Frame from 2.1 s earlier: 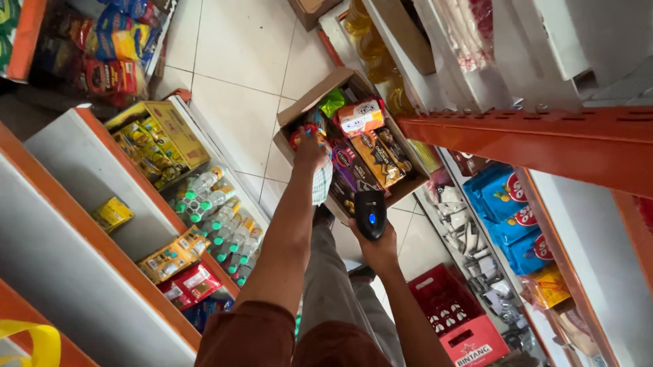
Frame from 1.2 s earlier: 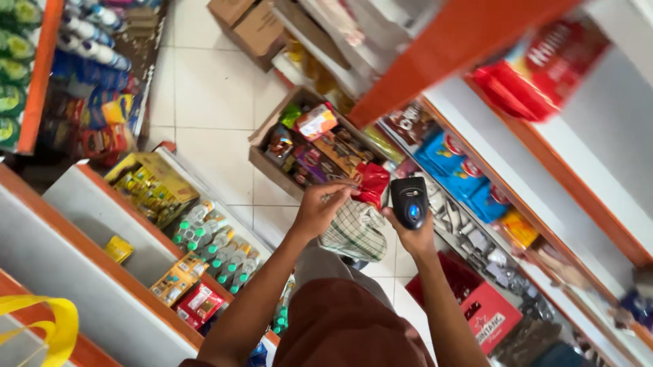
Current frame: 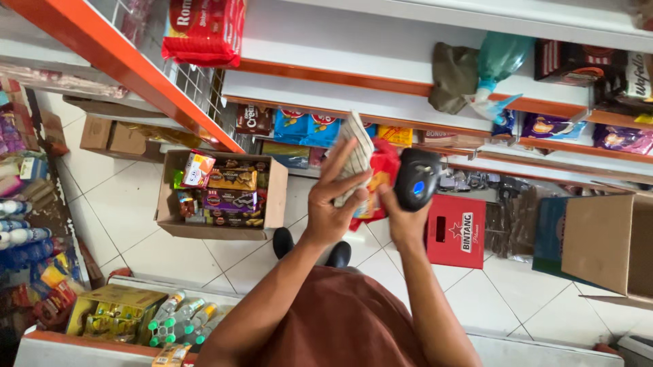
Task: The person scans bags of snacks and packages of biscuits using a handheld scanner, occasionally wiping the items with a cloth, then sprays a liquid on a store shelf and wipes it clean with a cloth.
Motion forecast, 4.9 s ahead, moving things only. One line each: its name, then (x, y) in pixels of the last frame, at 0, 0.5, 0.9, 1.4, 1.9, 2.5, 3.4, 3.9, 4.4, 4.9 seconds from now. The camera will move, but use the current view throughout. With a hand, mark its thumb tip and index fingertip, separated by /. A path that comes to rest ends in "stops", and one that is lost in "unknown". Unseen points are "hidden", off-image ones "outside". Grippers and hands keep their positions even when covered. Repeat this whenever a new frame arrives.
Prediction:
black handheld barcode scanner: (417, 179) (453, 196) (450, 203) (441, 203) (432, 201) (413, 178) (325, 175) (331, 144) (332, 141) (382, 133)
white and green checked cloth: (354, 155) (391, 187) (376, 204) (374, 200) (351, 231) (343, 224) (287, 171) (239, 121) (247, 211) (255, 181)
red and blue Roma Malkist cracker pack: (377, 181) (406, 174) (391, 206) (383, 200) (370, 202) (329, 174) (282, 139) (304, 166) (305, 135) (314, 121)
left hand: (368, 193)/(371, 174) (405, 216)/(401, 186) (371, 178)/(389, 161) (398, 202)/(383, 168) (361, 199)/(348, 182) (329, 188)/(323, 169) (275, 158)/(258, 129) (266, 177)/(266, 163) (250, 174)/(260, 135) (267, 138)/(258, 110)
right hand: (384, 187)/(399, 176) (413, 198)/(431, 195) (426, 213)/(436, 187) (405, 208)/(422, 202) (404, 213)/(410, 200) (381, 189)/(392, 186) (295, 190)/(300, 185) (313, 158)/(321, 141) (288, 157)/(314, 122) (333, 133)/(361, 107)

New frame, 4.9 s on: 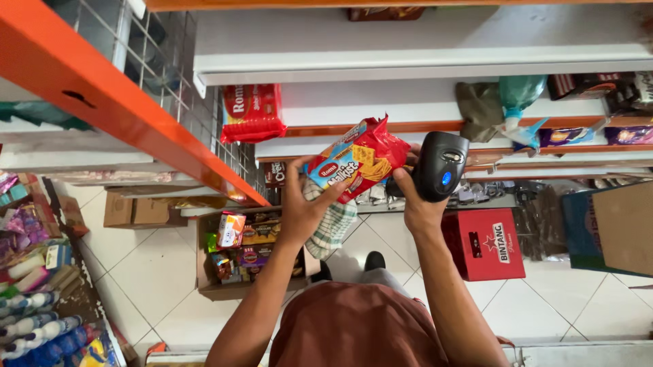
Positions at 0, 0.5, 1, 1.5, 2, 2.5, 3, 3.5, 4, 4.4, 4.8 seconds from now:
black handheld barcode scanner: (441, 167) (434, 161) (370, 126) (325, 113) (293, 113) (295, 106) (308, 229) (312, 221) (280, 212) (283, 210) (293, 208)
white and green checked cloth: (331, 226) (337, 203) (281, 160) (266, 150) (271, 154) (270, 149) (323, 263) (308, 253) (277, 239) (280, 238) (288, 235)
red and blue Roma Malkist cracker pack: (357, 161) (353, 144) (303, 90) (283, 62) (269, 59) (271, 48) (300, 29) hidden hidden hidden hidden
red and white Gery cracker pack: (231, 229) (231, 229) (231, 229) (231, 229) (231, 229) (231, 229) (231, 229) (231, 229) (231, 229) (234, 211) (224, 222)
left hand: (340, 186)/(321, 162) (343, 180)/(329, 154) (281, 126)/(255, 116) (272, 127)/(239, 96) (272, 122)/(235, 84) (269, 116)/(234, 79) (290, 238)/(293, 232) (289, 243)/(294, 243) (262, 221)/(259, 223) (257, 213)/(254, 216) (255, 225)/(251, 226)
right hand: (395, 174)/(415, 147) (396, 167)/(411, 150) (335, 126)/(348, 120) (307, 127)/(316, 99) (280, 133)/(292, 79) (282, 129)/(296, 70) (303, 247)/(304, 234) (304, 237)/(309, 228) (275, 226)/(281, 220) (277, 224)/(283, 217) (286, 222)/(293, 214)

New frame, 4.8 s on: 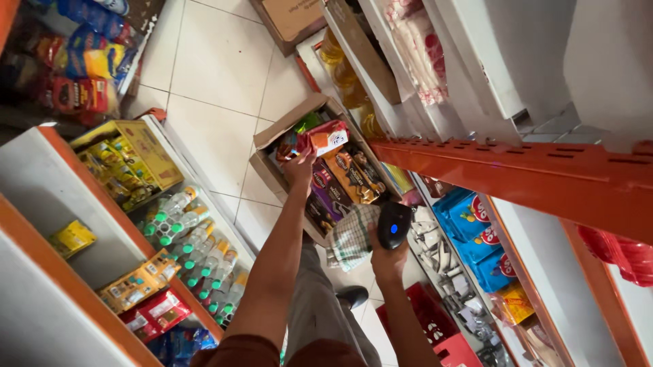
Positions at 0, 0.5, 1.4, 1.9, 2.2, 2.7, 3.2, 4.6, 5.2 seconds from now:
black handheld barcode scanner: (394, 225) (419, 245) outside outside outside outside outside outside outside
white and green checked cloth: (352, 236) (365, 254) outside outside outside outside outside outside (460, 364)
red and white Gery cracker pack: (325, 140) (347, 221) hidden hidden hidden outside outside outside outside
left hand: (314, 153)/(308, 147) (314, 195)/(315, 189) (460, 342)/(459, 332) (509, 345)/(507, 318) (492, 333)/(482, 322) (455, 307)/(463, 296) (450, 285)/(471, 305) outside/(485, 332) (491, 351)/(487, 305)
right hand: (370, 227)/(382, 227) (390, 246)/(395, 247) outside outside outside outside outside outside outside

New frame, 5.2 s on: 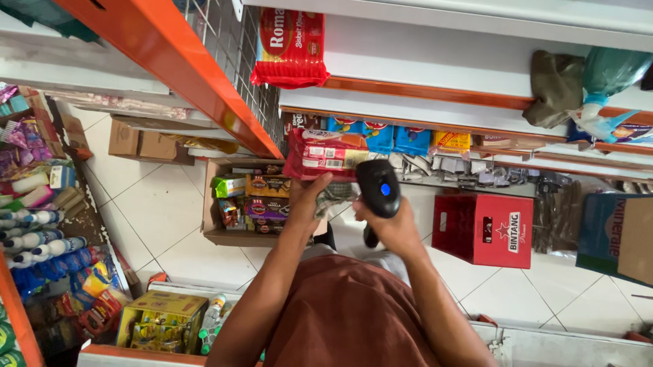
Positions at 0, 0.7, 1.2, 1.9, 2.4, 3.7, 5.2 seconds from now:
black handheld barcode scanner: (379, 189) (389, 191) (424, 178) (491, 188) (548, 186) outside (271, 210)
white and green checked cloth: (335, 198) (350, 193) (326, 160) (395, 224) (420, 191) (288, 16) (275, 235)
red and white Gery cracker pack: (326, 156) (333, 160) (385, 192) (426, 164) (468, 135) outside hidden
left hand: (330, 177)/(321, 158) (347, 184)/(318, 156) (364, 213)/(375, 195) (409, 191)/(398, 163) (438, 170)/(413, 135) (426, 29)/outside (261, 213)/(251, 210)
right hand: (356, 207)/(362, 201) (360, 210)/(361, 200) (401, 191)/(403, 172) (448, 184)/(470, 168) (497, 169)/(530, 151) (467, 30)/outside (266, 228)/(273, 217)

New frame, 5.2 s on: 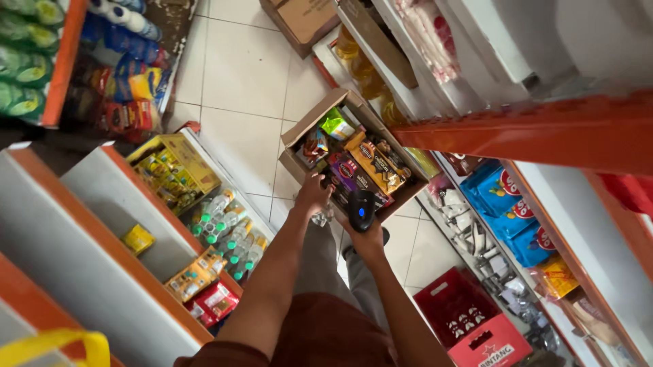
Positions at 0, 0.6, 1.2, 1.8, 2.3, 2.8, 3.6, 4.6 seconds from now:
black handheld barcode scanner: (361, 210) (353, 187) (366, 194) (345, 188) (375, 194) (423, 240) outside outside
white and green checked cloth: (321, 216) (320, 185) (319, 184) (303, 182) (336, 177) (372, 290) outside outside
brown and blue Roma Malkist cracker pack: (313, 146) (313, 146) (313, 137) (313, 141) (319, 144) (415, 235) outside outside
left hand: (331, 188)/(322, 174) (330, 162)/(317, 146) (322, 162)/(322, 158) (327, 167)/(317, 156) (327, 169)/(325, 165) (383, 268)/(384, 262) outside/(511, 357) outside
right hand: (342, 220)/(353, 215) (335, 195)/(346, 196) (347, 200)/(352, 199) (325, 196)/(331, 194) (354, 198)/(356, 196) (416, 243)/(407, 230) outside outside

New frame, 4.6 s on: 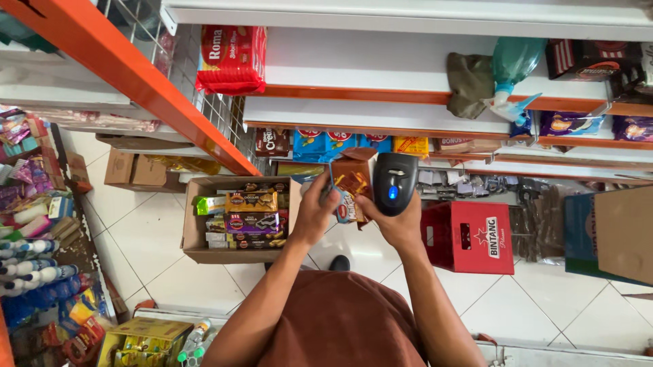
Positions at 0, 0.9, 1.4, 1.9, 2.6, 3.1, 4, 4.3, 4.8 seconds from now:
black handheld barcode scanner: (395, 183) (352, 209) (315, 212) (339, 188) (365, 195) (454, 174) (433, 91) (421, 86) (406, 73)
white and green checked cloth: (326, 192) (343, 170) (318, 163) (308, 190) (292, 235) (331, 209) (350, 114) (341, 101) (335, 115)
brown and blue Roma Malkist cracker pack: (352, 186) (305, 159) (285, 152) (271, 173) (325, 168) (370, 160) (377, 40) (374, 23) (374, 6)
left hand: (333, 189)/(339, 165) (306, 169)/(302, 155) (288, 171)/(279, 152) (280, 191)/(250, 158) (302, 204)/(303, 164) (353, 191)/(341, 145) (354, 72)/(328, 35) (347, 53)/(330, 52) (346, 66)/(335, 30)
right hand: (360, 199)/(371, 189) (329, 224)/(333, 220) (289, 225)/(295, 223) (318, 194)/(323, 182) (330, 199)/(355, 179) (411, 169)/(435, 147) (394, 95)/(413, 84) (386, 88)/(400, 87) (378, 84)/(409, 47)

